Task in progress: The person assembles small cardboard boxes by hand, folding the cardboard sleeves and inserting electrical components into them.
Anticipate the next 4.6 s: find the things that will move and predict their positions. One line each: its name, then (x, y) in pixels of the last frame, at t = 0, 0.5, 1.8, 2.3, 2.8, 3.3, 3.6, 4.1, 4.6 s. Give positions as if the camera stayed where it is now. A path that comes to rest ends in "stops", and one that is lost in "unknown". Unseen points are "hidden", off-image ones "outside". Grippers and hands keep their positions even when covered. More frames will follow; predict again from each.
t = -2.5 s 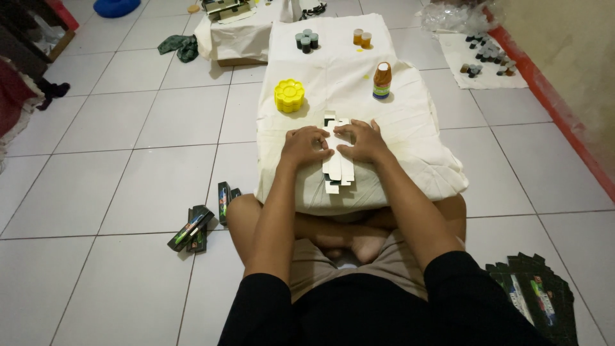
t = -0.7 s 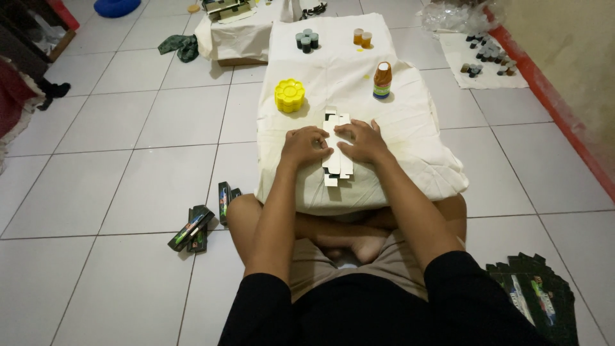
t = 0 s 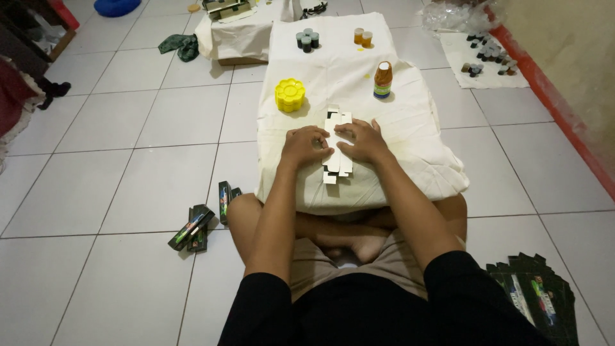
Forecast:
flat white cardboard box sleeve: (337, 143) (337, 141) (337, 141) (337, 136) (337, 133) stops

